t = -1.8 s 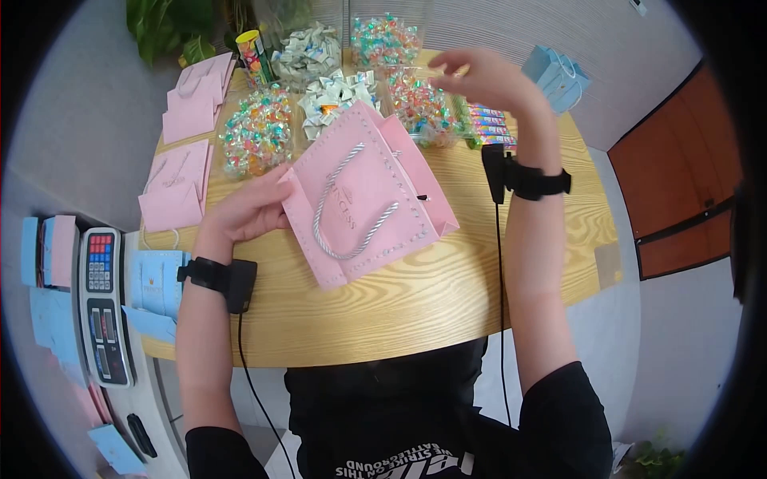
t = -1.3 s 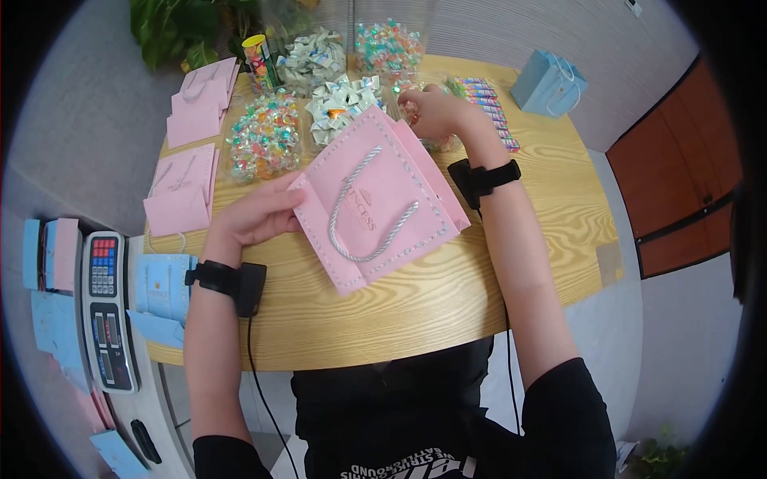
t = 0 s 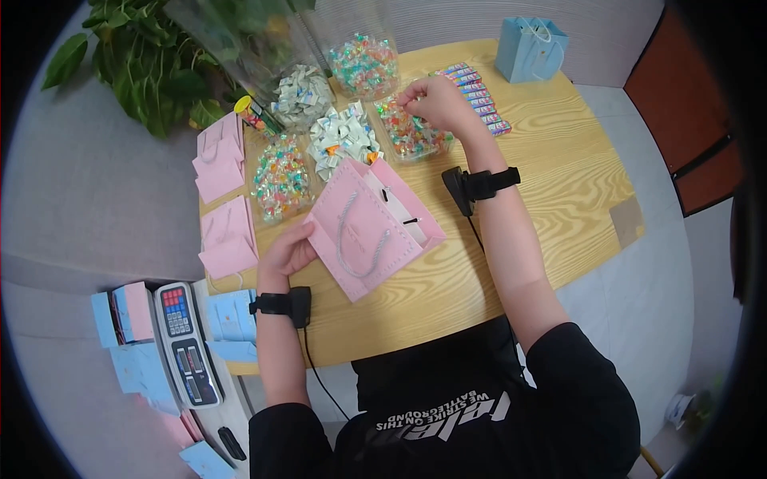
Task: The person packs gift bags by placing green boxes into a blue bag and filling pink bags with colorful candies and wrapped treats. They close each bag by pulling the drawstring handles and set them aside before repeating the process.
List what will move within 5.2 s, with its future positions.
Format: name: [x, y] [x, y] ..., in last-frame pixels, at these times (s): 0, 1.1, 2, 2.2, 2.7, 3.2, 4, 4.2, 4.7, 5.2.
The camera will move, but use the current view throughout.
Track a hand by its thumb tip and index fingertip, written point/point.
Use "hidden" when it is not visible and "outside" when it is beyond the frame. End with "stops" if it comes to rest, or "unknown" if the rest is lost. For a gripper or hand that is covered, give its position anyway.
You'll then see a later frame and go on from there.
pink gift bag with rope handles: [370, 228] [353, 236] [359, 231] [361, 231] hidden hidden [352, 235] [352, 235] [351, 237] [347, 240]
handful of colorful wrapped candies: [413, 103] [381, 221] hidden hidden hidden hidden hidden hidden hidden hidden
handful of colorful wrapped candies: hidden hidden hidden hidden [412, 128] [412, 112] [357, 206] [356, 214] [355, 215] [347, 237]
right hand: [409, 107]/[405, 105] [366, 220]/[350, 219] [417, 128]/[414, 101] [405, 152]/[399, 114] [412, 134]/[406, 125] [407, 122]/[404, 112] [362, 220]/[347, 209] [370, 223]/[343, 204] [380, 217]/[363, 206] [358, 241]/[353, 233]

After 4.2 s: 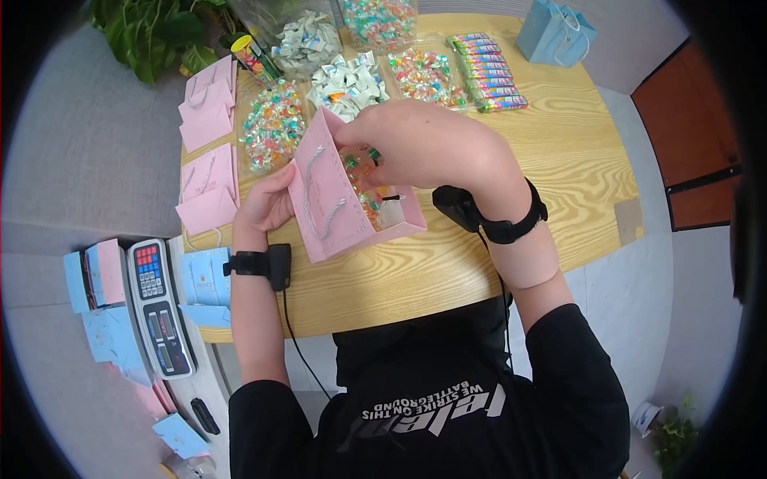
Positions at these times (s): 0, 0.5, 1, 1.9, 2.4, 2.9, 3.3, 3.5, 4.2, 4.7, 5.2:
handful of colorful wrapped candies: [363, 163] [363, 164] [351, 188] hidden hidden hidden hidden hidden hidden hidden hidden
handful of colorful wrapped candies: hidden hidden hidden hidden hidden hidden [416, 88] [416, 86] [426, 69] [417, 88] [429, 69]
right hand: [379, 175]/[349, 151] [392, 169]/[373, 154] [363, 194]/[358, 184] [417, 95]/[413, 65] [416, 103]/[411, 62] [414, 106]/[406, 61] [420, 98]/[411, 81] [423, 95]/[414, 84] [423, 77]/[419, 68] [426, 99]/[412, 81] [427, 80]/[421, 71]

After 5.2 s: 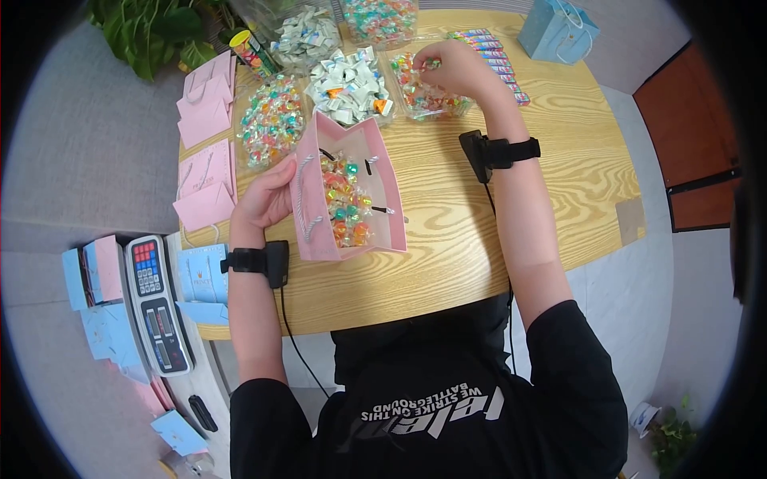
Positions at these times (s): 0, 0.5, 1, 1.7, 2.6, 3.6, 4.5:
pink gift bag with rope handles: [346, 190] [348, 191] [340, 197] [329, 201] [358, 178] [377, 197] [584, 68]
handful of colorful wrapped candies: [430, 65] [433, 59] [339, 197] hidden hidden hidden hidden
left hand: [286, 163]/[311, 148] [287, 163]/[312, 146] [291, 165]/[313, 148] [308, 174]/[315, 153] [323, 193]/[334, 140] [327, 193]/[324, 180] [581, 50]/[570, 43]
right hand: [428, 76]/[422, 67] [429, 71]/[423, 62] [355, 205]/[338, 193] [363, 140]/[352, 138] [389, 166]/[371, 139] [407, 161]/[392, 152] [611, 56]/[604, 46]

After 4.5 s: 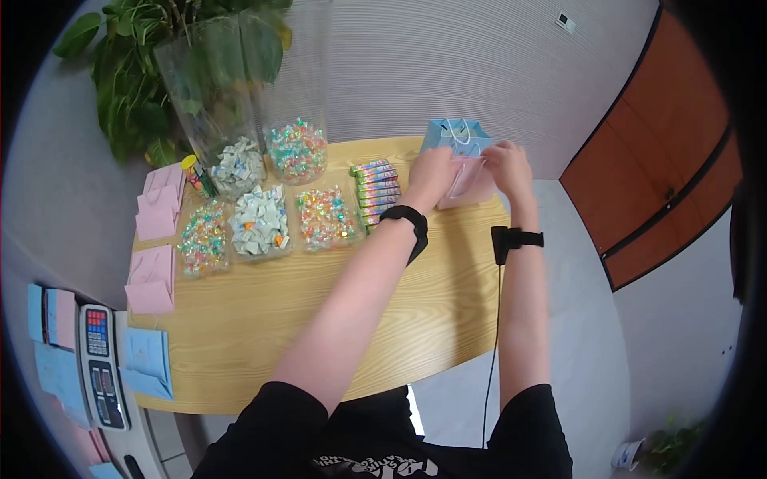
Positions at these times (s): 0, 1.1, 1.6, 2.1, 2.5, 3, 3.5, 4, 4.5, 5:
blue Prince gift bag: [147, 362] [147, 362] [147, 362] [147, 362] [147, 362] [152, 359] [187, 346] [200, 348] [192, 356] [169, 275]
left hand: [459, 168]/[450, 163] [325, 271]/[315, 260] [246, 367]/[238, 353] [247, 366]/[238, 355] [144, 365]/[133, 350] [132, 363]/[129, 367] [168, 364]/[165, 360] [190, 386]/[184, 379] [152, 376]/[149, 368] [135, 273]/[127, 257]
right hand: [492, 164]/[486, 156] [324, 253]/[310, 233] [262, 345]/[254, 331] [264, 343]/[257, 327] [266, 344]/[260, 328] [263, 342]/[259, 326] [256, 340]/[245, 315] [230, 332]/[224, 286] [224, 345]/[210, 316] [210, 318]/[206, 285]

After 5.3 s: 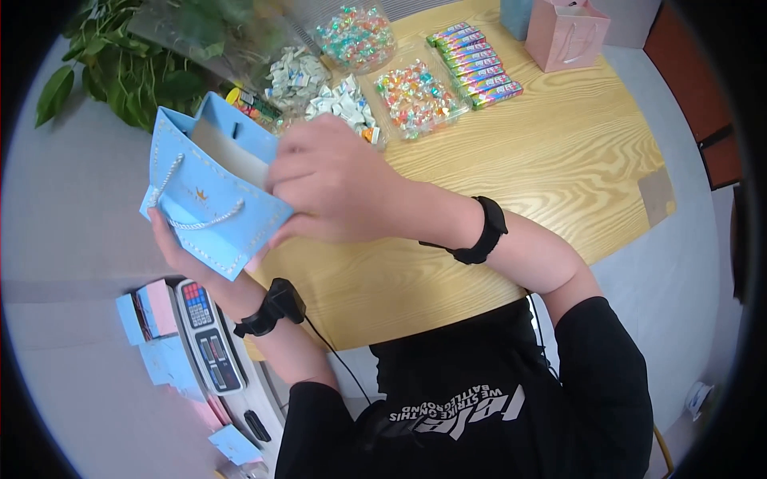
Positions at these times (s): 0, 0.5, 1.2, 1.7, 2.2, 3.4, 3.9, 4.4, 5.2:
blue Prince gift bag: [216, 188] [255, 159] [336, 168] [333, 170] [209, 170] [240, 153] [291, 156] [301, 155] [355, 195]
colorful candy stick pack: [497, 97] [497, 97] [497, 97] [497, 97] [497, 97] [501, 96] [314, 117] hidden hidden
left hand: [153, 209]/[171, 172] [183, 165]/[210, 134] [258, 150]/[269, 119] [237, 143]/[265, 117] [149, 197]/[169, 162] [184, 173]/[204, 142] [212, 152]/[237, 124] [213, 149]/[237, 114] [274, 190]/[294, 163]
right hand: [277, 226]/[297, 193] [296, 135]/[305, 136] [310, 196]/[286, 165] [323, 218]/[303, 188] [477, 49]/[486, 25] [525, 104]/[522, 83] [348, 108]/[345, 102] [312, 176]/[304, 166] [386, 199]/[355, 186]

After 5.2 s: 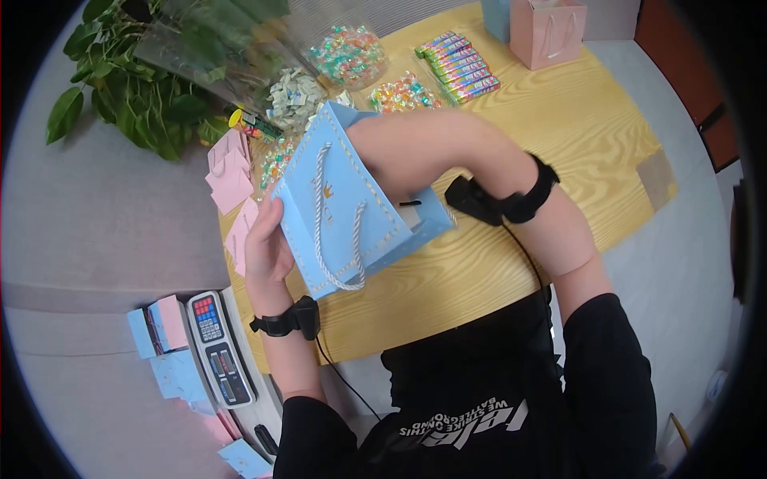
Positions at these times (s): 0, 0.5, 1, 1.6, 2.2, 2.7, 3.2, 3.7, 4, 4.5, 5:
blue Prince gift bag: [354, 201] [368, 240] [360, 235] [352, 239] [357, 227] [358, 226] [366, 216] [365, 214] [364, 217] [360, 229] [363, 226]
colorful candy stick pack: [477, 90] [476, 92] [475, 94] [390, 143] hidden hidden hidden hidden hidden hidden hidden
colorful candy stick pack: [472, 81] [472, 81] [472, 81] [472, 81] [472, 81] [472, 81] [472, 81] [480, 83] [383, 180] hidden hidden
left hand: [274, 197]/[293, 174] [299, 239]/[325, 211] [297, 230]/[318, 205] [292, 232]/[315, 204] [296, 236]/[314, 203] [292, 229]/[315, 201] [299, 233]/[314, 202] [296, 231]/[315, 202] [298, 231]/[316, 204] [296, 247]/[322, 208] [294, 234]/[317, 203]
right hand: [377, 197]/[348, 188] [425, 100]/[416, 74] [485, 103]/[480, 83] [417, 133]/[404, 126] [336, 282]/[308, 272] [359, 279]/[344, 274] [461, 62]/[454, 48] [499, 99]/[502, 86] [410, 187]/[381, 168] [355, 256]/[338, 241] [373, 258]/[362, 246]

